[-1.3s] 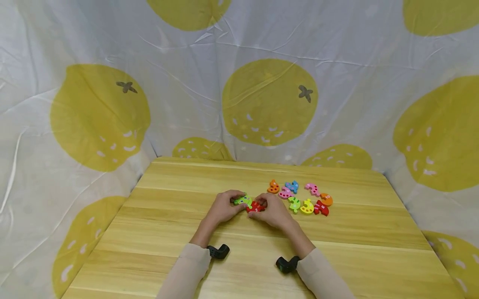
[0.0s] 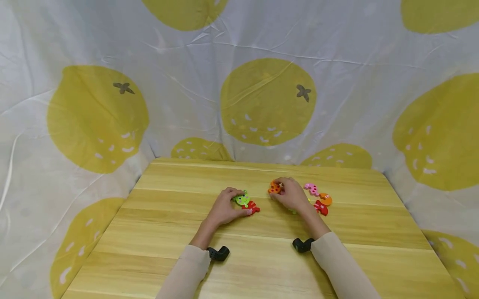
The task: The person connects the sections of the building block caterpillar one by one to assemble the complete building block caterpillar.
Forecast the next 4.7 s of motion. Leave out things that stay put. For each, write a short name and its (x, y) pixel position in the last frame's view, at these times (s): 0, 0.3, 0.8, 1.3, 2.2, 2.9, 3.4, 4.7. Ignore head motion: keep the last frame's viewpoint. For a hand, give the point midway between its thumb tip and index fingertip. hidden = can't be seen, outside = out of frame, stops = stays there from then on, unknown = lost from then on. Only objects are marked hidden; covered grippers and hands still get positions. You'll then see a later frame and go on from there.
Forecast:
orange spotted caterpillar block: (275, 188) (274, 196) (269, 206) (260, 208) (258, 209) (256, 212) stops
pink spotted caterpillar block: (284, 193) (284, 193) (284, 193) (284, 193) (284, 193) (283, 194) (282, 196) (266, 201)
right hand: (267, 189) (266, 197) (261, 207) (253, 208) (254, 206) (277, 195) (275, 197) (261, 203)

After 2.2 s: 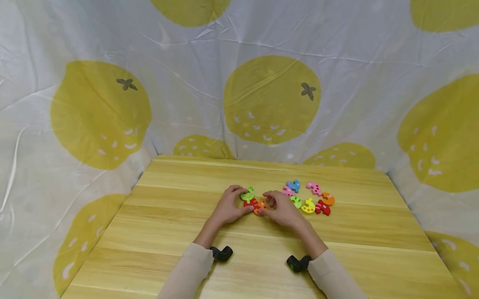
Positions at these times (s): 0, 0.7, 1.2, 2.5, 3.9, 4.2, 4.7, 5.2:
pink spotted caterpillar block: (288, 192) (286, 193) (284, 195) (269, 199) (263, 203) stops
right hand: (256, 205) (280, 194) (277, 196) (263, 202) (266, 201) (279, 200) (289, 204) (288, 203)

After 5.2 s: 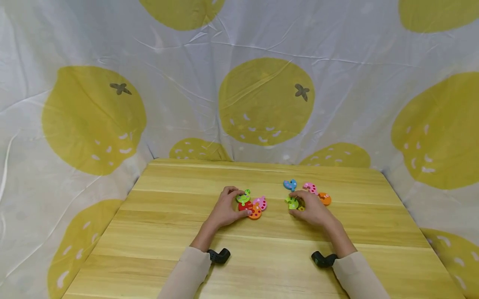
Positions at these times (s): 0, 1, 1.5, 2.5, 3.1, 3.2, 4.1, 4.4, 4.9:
green caterpillar body block: (292, 203) (281, 200) (269, 198) stops
right hand: (285, 204) (275, 203) (263, 199) (259, 202) (279, 191) (282, 189) (284, 184) (282, 186) (282, 188)

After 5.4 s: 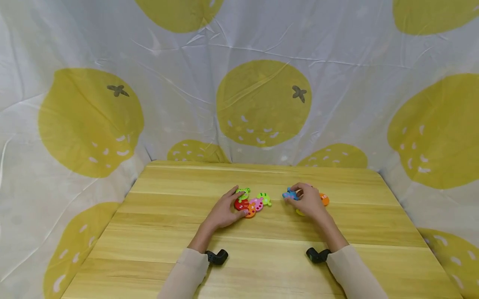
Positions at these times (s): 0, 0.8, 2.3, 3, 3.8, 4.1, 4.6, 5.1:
blue caterpillar block: (290, 195) (278, 204) (271, 206) stops
yellow spotted caterpillar block: (300, 212) (300, 212) (300, 212) (305, 208) (305, 207) (304, 207) (298, 205) (287, 208)
right hand: (283, 196) (271, 204) (269, 205) (296, 208) (298, 210) (297, 211) (291, 209) (280, 208)

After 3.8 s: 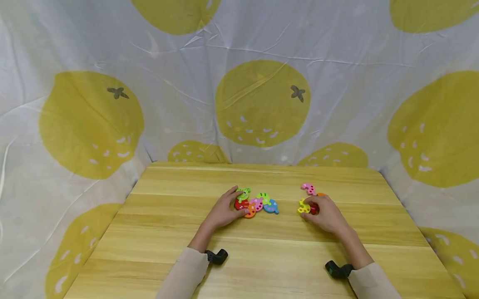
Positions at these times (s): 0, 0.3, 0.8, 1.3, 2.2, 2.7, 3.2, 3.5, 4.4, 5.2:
yellow spotted caterpillar block: (304, 207) (303, 207) (298, 205) (287, 207) (279, 212) stops
right hand: (299, 210) (297, 211) (291, 209) (280, 208) (270, 213) (274, 211) (292, 208) (305, 207) (303, 210) (300, 211)

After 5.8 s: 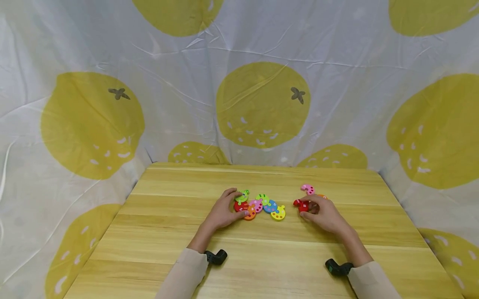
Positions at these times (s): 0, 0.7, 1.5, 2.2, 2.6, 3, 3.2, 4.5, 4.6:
red caterpillar block: (302, 205) (288, 205) stops
right hand: (296, 209) (284, 207) (280, 210) (300, 200) (307, 195) (306, 191) (304, 191) (301, 195) (299, 196)

